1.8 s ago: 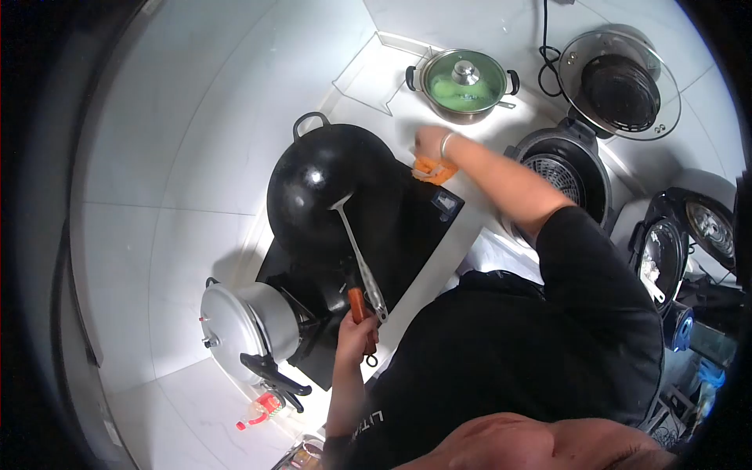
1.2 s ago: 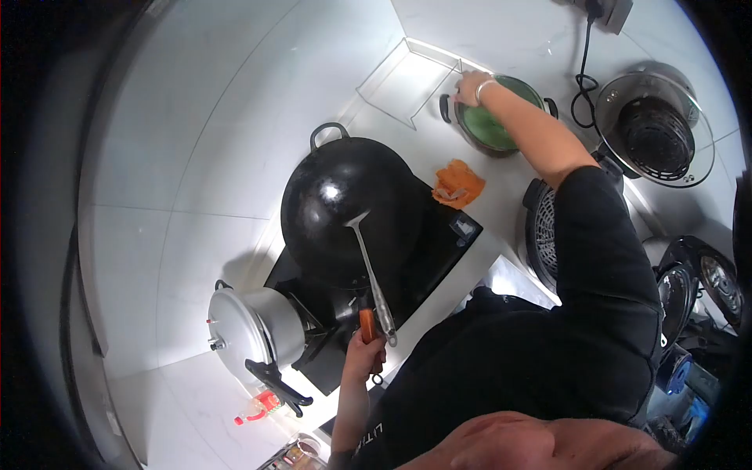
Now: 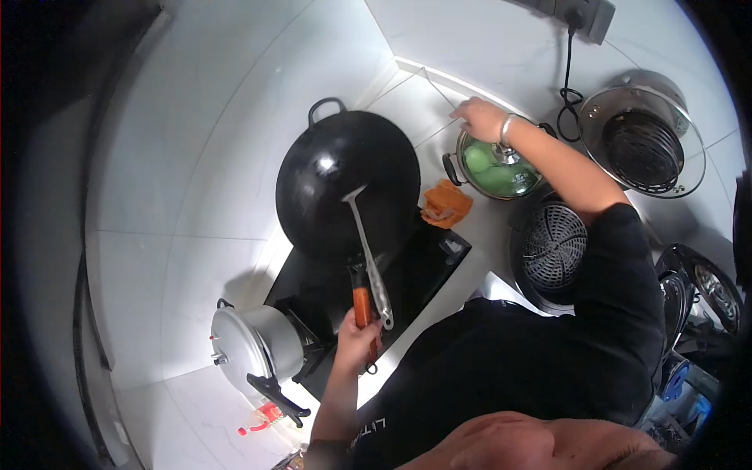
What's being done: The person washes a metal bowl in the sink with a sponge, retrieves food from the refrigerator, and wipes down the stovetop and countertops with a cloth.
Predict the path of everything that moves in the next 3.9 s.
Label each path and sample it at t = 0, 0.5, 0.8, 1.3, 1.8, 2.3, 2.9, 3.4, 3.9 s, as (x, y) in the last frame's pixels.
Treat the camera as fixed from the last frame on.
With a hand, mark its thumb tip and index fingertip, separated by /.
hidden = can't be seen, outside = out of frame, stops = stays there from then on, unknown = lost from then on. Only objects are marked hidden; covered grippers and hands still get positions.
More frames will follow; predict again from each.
orange cloth: (447, 204) (447, 204) (447, 204) (447, 204) (436, 205) (414, 199) (356, 168) (307, 223) (258, 278)
black wok with wooden handle: (348, 188) (395, 106) (405, 106) (399, 103) stops
metal spatula: (368, 254) (410, 155) (427, 141) (426, 138) (425, 131) stops
wire rack: (428, 103) hidden hidden hidden (392, 148) stops
left hand: (380, 322)/(374, 314) (417, 223)/(411, 222) (438, 201)/(434, 204) (426, 190)/(432, 199) (408, 331)/(401, 314) (370, 391)/(375, 385) (369, 407)/(377, 403) (391, 400)/(399, 396) (395, 405)/(403, 401)
right hand: (466, 128)/(454, 118) (506, 214)/(489, 193) (514, 243)/(498, 223) (456, 279)/(446, 264) (432, 222)/(424, 210) (394, 196)/(406, 205) (336, 167)/(354, 171) (291, 237)/(294, 232) (266, 279)/(258, 278)

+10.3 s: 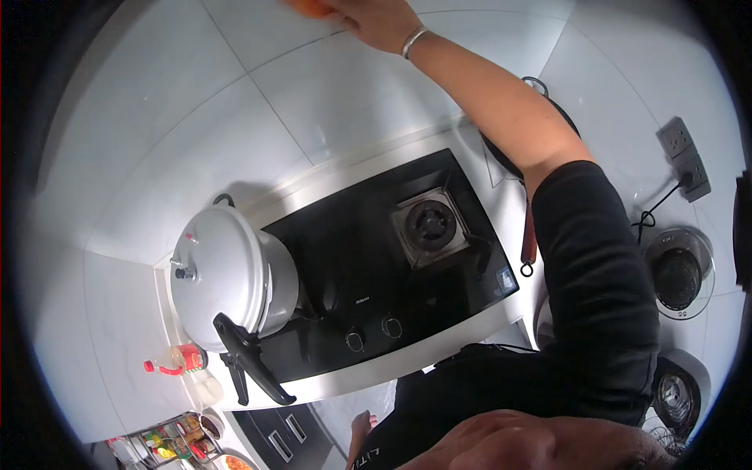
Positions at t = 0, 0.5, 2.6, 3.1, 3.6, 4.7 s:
orange cloth: (310, 7) hidden hidden (369, 122) hidden (380, 113)

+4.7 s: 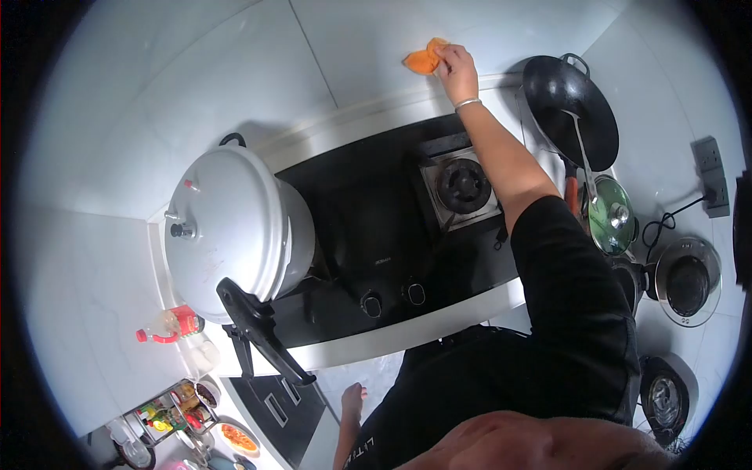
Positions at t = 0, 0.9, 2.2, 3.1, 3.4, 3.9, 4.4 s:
orange cloth: (425, 58) (460, 82) (381, 130) (366, 278) (344, 300) (282, 341) (347, 303)
left hand: (357, 385)/(362, 384) (361, 394)/(367, 395) (359, 392)/(361, 391) (300, 402)/(301, 395) (225, 375)/(228, 362) (229, 347)/(246, 336) (241, 340)/(257, 334)
right hand: (442, 59)/(435, 48) (464, 72)/(469, 76) (383, 133)/(383, 123) (381, 265)/(371, 266) (346, 308)/(337, 295) (297, 345)/(279, 335) (360, 298)/(346, 298)

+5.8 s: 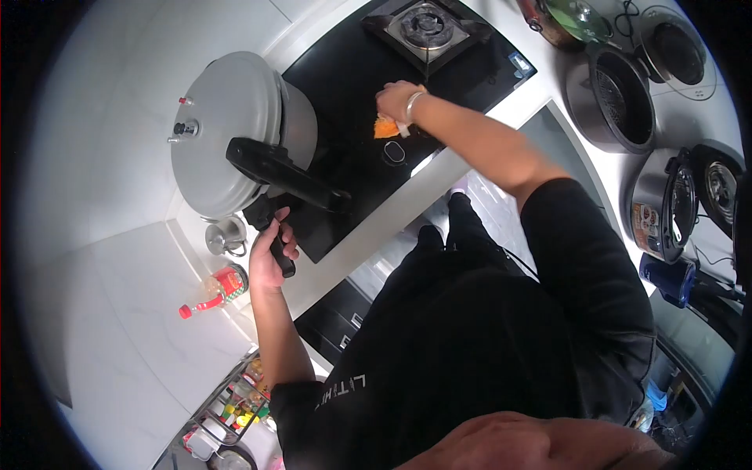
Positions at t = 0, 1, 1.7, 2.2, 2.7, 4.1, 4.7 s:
orange cloth: (388, 126) (440, 141) (311, 260) (455, 145) (471, 129) (485, 121) (334, 119)
silver pressure cooker: (241, 135) (239, 134) (241, 148) (240, 134) (253, 116) outside outside
left hand: (272, 221)/(286, 210) (272, 221)/(285, 208) (275, 221)/(280, 213) (286, 219)/(280, 220) (301, 212)/(293, 211) (472, 56)/(457, 58) (312, 292)/(311, 282)
right hand: (391, 115)/(388, 112) (444, 168)/(439, 148) (323, 269)/(312, 264) (475, 151)/(460, 147) (491, 139)/(476, 132) (502, 129)/(489, 123) (354, 127)/(337, 115)

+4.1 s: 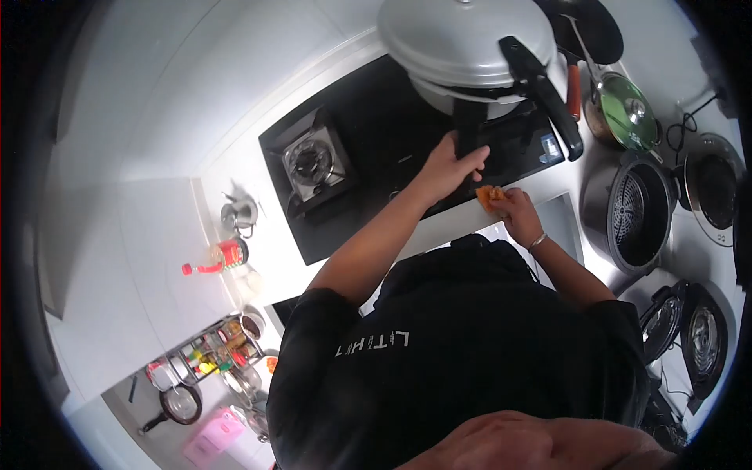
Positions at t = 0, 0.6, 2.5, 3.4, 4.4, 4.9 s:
orange cloth: (490, 200) (349, 165) (310, 86) hidden (220, 162) (203, 191)
left hand: (485, 152)/(474, 145) (295, 292)/(298, 283) (287, 296)/(283, 292) unknown
right hand: (503, 212)/(492, 203) (364, 179)/(352, 164) (313, 91)/(310, 81) unknown

